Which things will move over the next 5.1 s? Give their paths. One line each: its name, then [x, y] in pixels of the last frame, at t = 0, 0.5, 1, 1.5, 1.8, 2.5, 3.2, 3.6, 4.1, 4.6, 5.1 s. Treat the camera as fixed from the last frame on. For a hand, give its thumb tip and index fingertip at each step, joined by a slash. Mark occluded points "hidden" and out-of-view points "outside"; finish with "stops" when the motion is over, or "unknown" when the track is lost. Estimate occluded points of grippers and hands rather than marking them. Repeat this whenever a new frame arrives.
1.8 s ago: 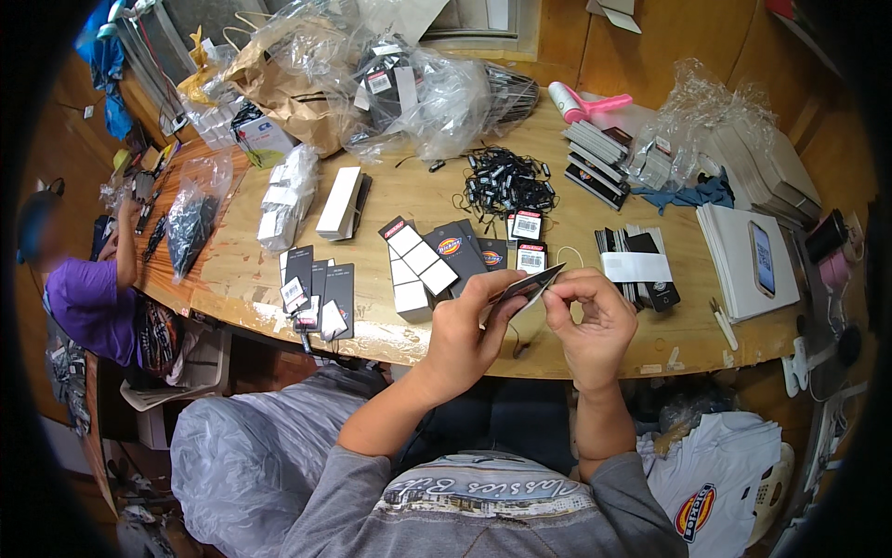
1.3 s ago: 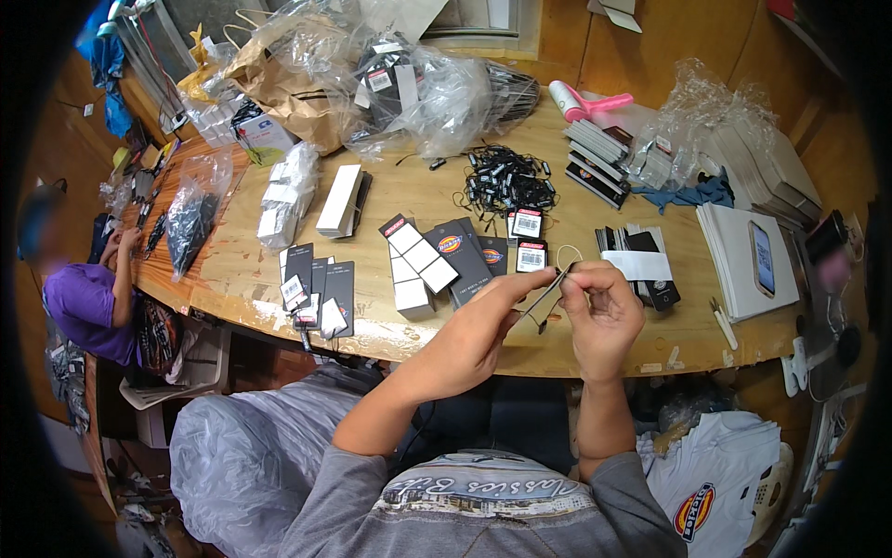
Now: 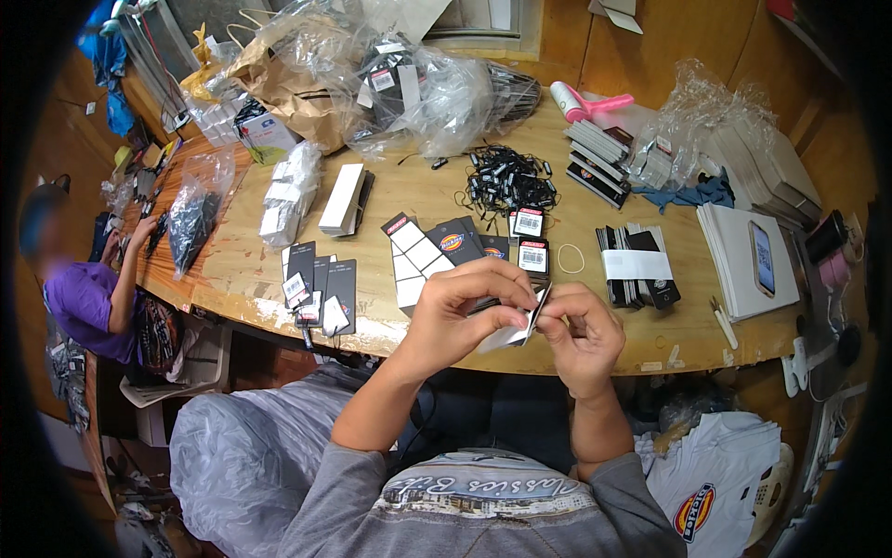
bundle of hang tags with cord: [527, 319] [492, 307] [509, 328] [512, 352] [506, 344] [510, 370] [308, 307] [280, 281] stops
long white label tag: [418, 250] [418, 250] [418, 250] [418, 250] [418, 250] [418, 250] [418, 250] [418, 250] [410, 252] [428, 239] [439, 276]
black Dickies hang tag: [456, 246] [456, 246] [456, 246] [456, 246] [456, 246] [456, 246] [456, 246] [456, 246] [467, 262] [491, 229] [458, 228]
left hand: [525, 317]/[527, 302] [462, 283]/[455, 286] [500, 306]/[515, 296] [540, 327]/[524, 300] [541, 328]/[528, 302] [549, 360]/[529, 289] [290, 327]/[308, 299] [259, 315]/[271, 292] [408, 242]/[379, 219] [418, 200]/[410, 185] [437, 196]/[433, 196]
right hand: [536, 315]/[546, 308] [563, 333]/[562, 321] [575, 334]/[582, 311] [573, 323]/[586, 307] [569, 322]/[580, 314] [558, 337]/[568, 337] [393, 399]/[376, 398] [466, 261]/[452, 249] [469, 249]/[460, 219] [498, 183]/[496, 171] [536, 221]/[545, 209]

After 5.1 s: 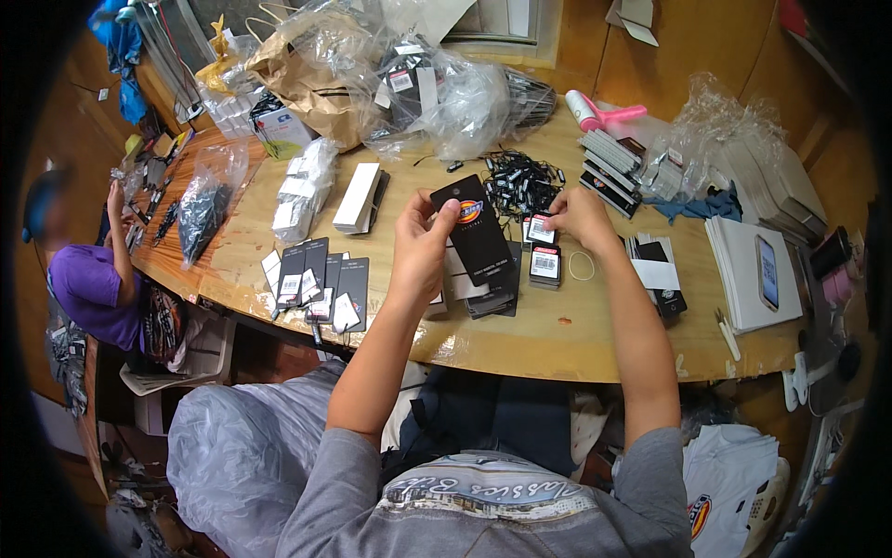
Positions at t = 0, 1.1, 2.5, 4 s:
long white label tag: [461, 276] [470, 267] [576, 236] [556, 388]
black Dickies hang tag: [475, 230] [500, 244] [600, 272] [583, 374]
small barcode tag: [541, 229] [484, 208] [606, 245] [534, 339]
black tag cord with clasp: hidden [585, 181] [606, 159] [614, 315]
left hand: [455, 198]/[450, 198] [473, 206]/[466, 194] [599, 245]/[603, 236] [520, 339]/[535, 327]
right hand: [547, 227]/[556, 216] [580, 192]/[591, 194] [630, 116]/[614, 112] [649, 310]/[655, 303]

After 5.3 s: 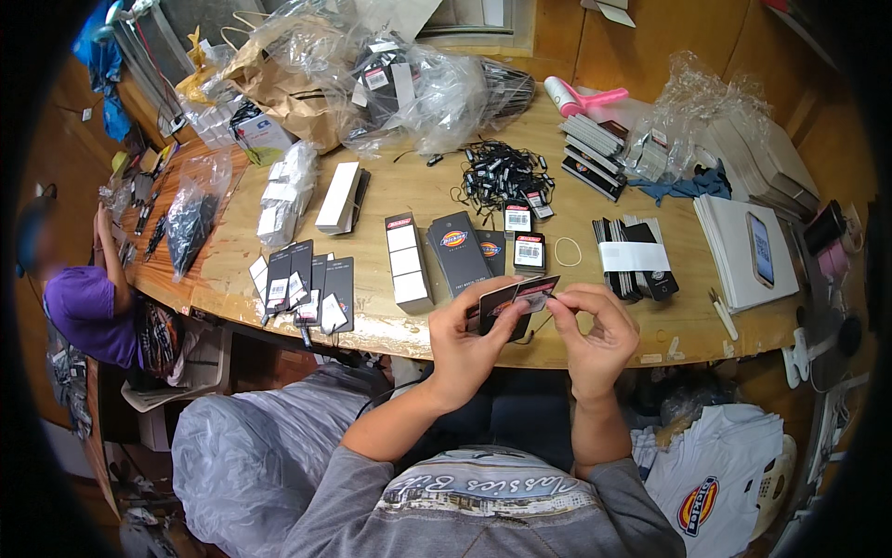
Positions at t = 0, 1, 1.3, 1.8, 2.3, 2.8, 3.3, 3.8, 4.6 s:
long white label tag: [491, 299] [525, 325] [518, 324] [507, 322] [495, 320] [501, 351] [518, 370] [468, 341] [498, 333]
black Dickies hang tag: [513, 300] [532, 318] [516, 314] [546, 317] [540, 317] [539, 325] [528, 353] [562, 375] hidden
small barcode tag: [535, 294] [550, 304] [547, 315] [554, 310] [549, 316] [546, 321] [539, 349] hidden hidden
black tag cord with clasp: [538, 325] [532, 348] [538, 349] [537, 344] [530, 348] [531, 350] [539, 336] [531, 334] [550, 324]
left hand: [522, 307]/[510, 281] [522, 332]/[533, 303] [518, 315]/[515, 297] [525, 331]/[552, 304] [526, 315]/[532, 298] [532, 322]/[541, 313] [524, 318]/[520, 318] [478, 332]/[470, 327] [528, 332]/[538, 314]
right hand: [552, 302]/[565, 295] [557, 305]/[563, 303] [552, 317]/[564, 312] [561, 305]/[570, 302] [544, 323]/[560, 318] [547, 328]/[559, 323] [538, 334]/[545, 321] [577, 350]/[579, 337] [567, 323]/[561, 313]

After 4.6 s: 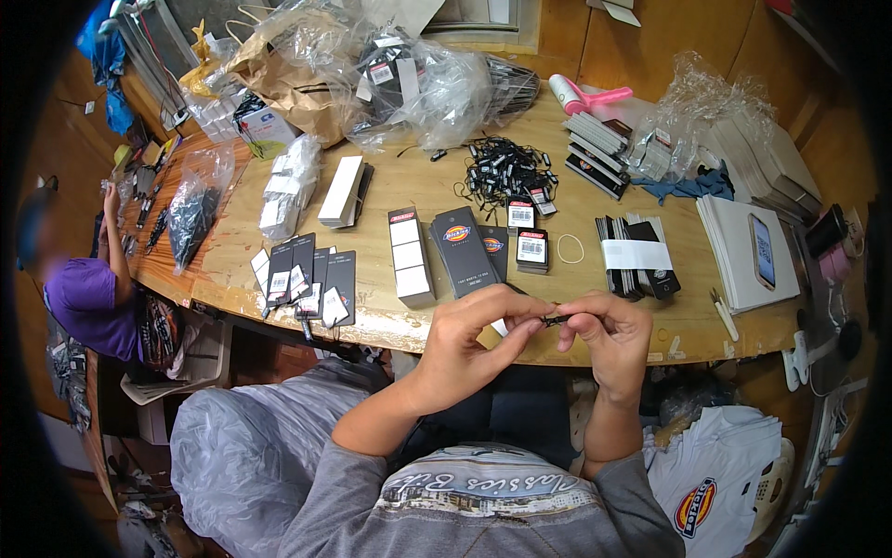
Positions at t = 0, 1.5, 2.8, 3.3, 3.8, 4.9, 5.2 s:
long white label tag: [499, 328] [495, 325] [335, 250] stops
black tag cord with clasp: [552, 319] [547, 337] [339, 336] stops
long white label tag: [408, 251] [408, 251] [408, 251] [410, 245] [425, 229] [442, 255] [490, 276]
black Dickies hang tag: [463, 248] [463, 248] [463, 248] [465, 245] [461, 222] [476, 260] [506, 284]
small barcode tag: [531, 246] [531, 246] [531, 246] [531, 246] [531, 246] [542, 252] [515, 295]
left hand: [530, 327]/[539, 310] [539, 340]/[530, 300] [326, 301]/[341, 271] [409, 245]/[394, 199] [421, 197]/[420, 190] [469, 254]/[453, 232] [512, 289]/[503, 266]
right hand: [569, 319]/[562, 308] [557, 329]/[552, 329] [461, 275]/[448, 247] [471, 242]/[453, 198] [459, 180]/[460, 175] [546, 249]/[551, 230] [527, 278]/[541, 267]

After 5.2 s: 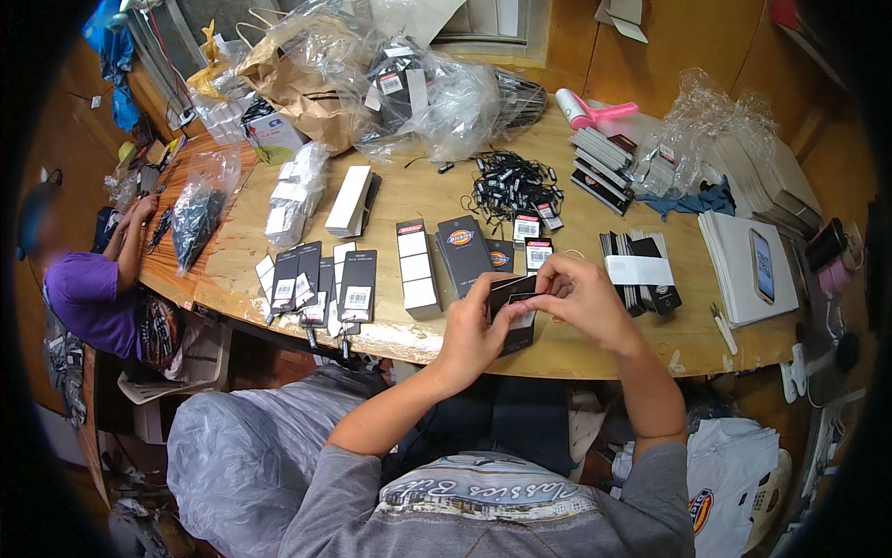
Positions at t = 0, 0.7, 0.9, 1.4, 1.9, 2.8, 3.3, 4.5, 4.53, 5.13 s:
long white label tag: [498, 290] [465, 328] [479, 313] [485, 298] [499, 336] [486, 285] hidden [464, 319] [464, 320] [510, 310]
black Dickies hang tag: [513, 299] [497, 343] [513, 319] [513, 300] [532, 328] [504, 307] hidden [554, 300] [554, 301] [537, 323]
small barcode tag: [523, 310] [501, 324] [517, 296] [522, 285] [538, 310] [535, 289] [557, 285] hidden hidden [550, 318]
black tag cord with clasp: hidden [568, 172] [598, 110] [568, 232] [574, 250] [558, 318] [584, 315] [542, 356] [542, 356] [528, 366]
left hand: [518, 303]/[510, 280] [496, 309]/[492, 291] [510, 281]/[509, 259] [517, 269]/[518, 251] [532, 293]/[531, 276] [519, 296]/[507, 270] [522, 313]/[540, 290] [528, 330]/[540, 303] [529, 332]/[540, 305] [520, 315]/[526, 295]
right hand: [533, 292]/[547, 282] [570, 153]/[572, 151] [603, 128]/[601, 123] [600, 227]/[601, 222] [642, 203]/[630, 205] [555, 289]/[559, 283] [561, 298]/[572, 304] [557, 310]/[571, 316] [557, 311]/[570, 316] [546, 320]/[559, 322]

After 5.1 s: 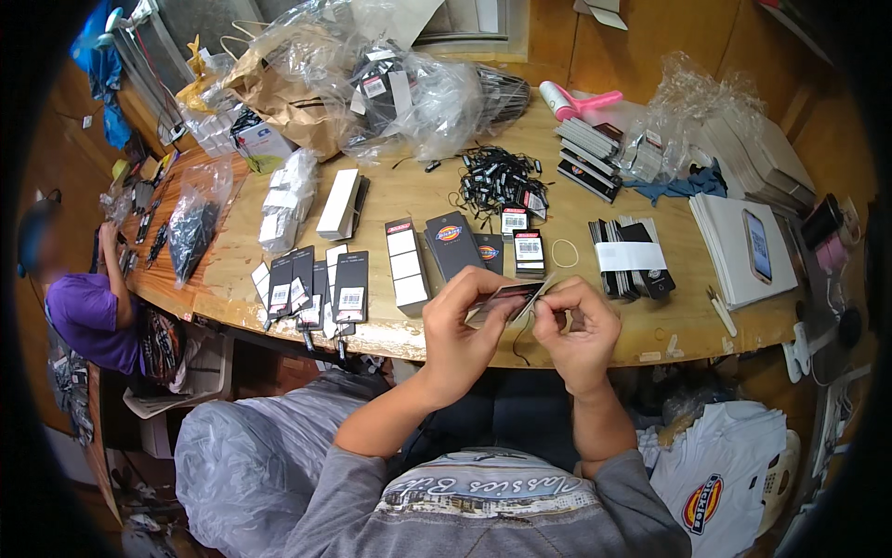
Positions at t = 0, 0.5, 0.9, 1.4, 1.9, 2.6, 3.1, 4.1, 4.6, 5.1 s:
long white label tag: [499, 296] [491, 308] [510, 317] [492, 318] [488, 341] [511, 339] [501, 318] [363, 282] [314, 267] [314, 267]
black Dickies hang tag: [527, 307] [539, 299] [528, 309] [503, 317] [510, 349] [524, 340] hidden hidden [344, 283] [344, 283]
small barcode tag: [537, 300] [527, 306] [519, 311] [510, 317] [531, 332] [526, 336] hidden hidden hidden hidden
black tag cord with clasp: [520, 350] [519, 344] [517, 345] [558, 311] [560, 312] [554, 305] [554, 315] [457, 373] [342, 339] [342, 339]
left hand: [509, 300]/[513, 279] [511, 307]/[541, 282] [519, 310]/[520, 296] [491, 286]/[492, 287] [493, 299]/[493, 293] [527, 307]/[538, 292] [543, 319]/[541, 287] [420, 371]/[428, 359] [310, 313]/[323, 302] [406, 256]/[392, 207]
right hand: [536, 304]/[548, 305] [541, 303]/[554, 307] [534, 307]/[543, 306] [564, 316]/[562, 304] [582, 317]/[582, 299] [564, 303]/[566, 294] [562, 311]/[566, 304] [471, 382]/[467, 368] [444, 292]/[434, 265] [467, 248]/[448, 201]

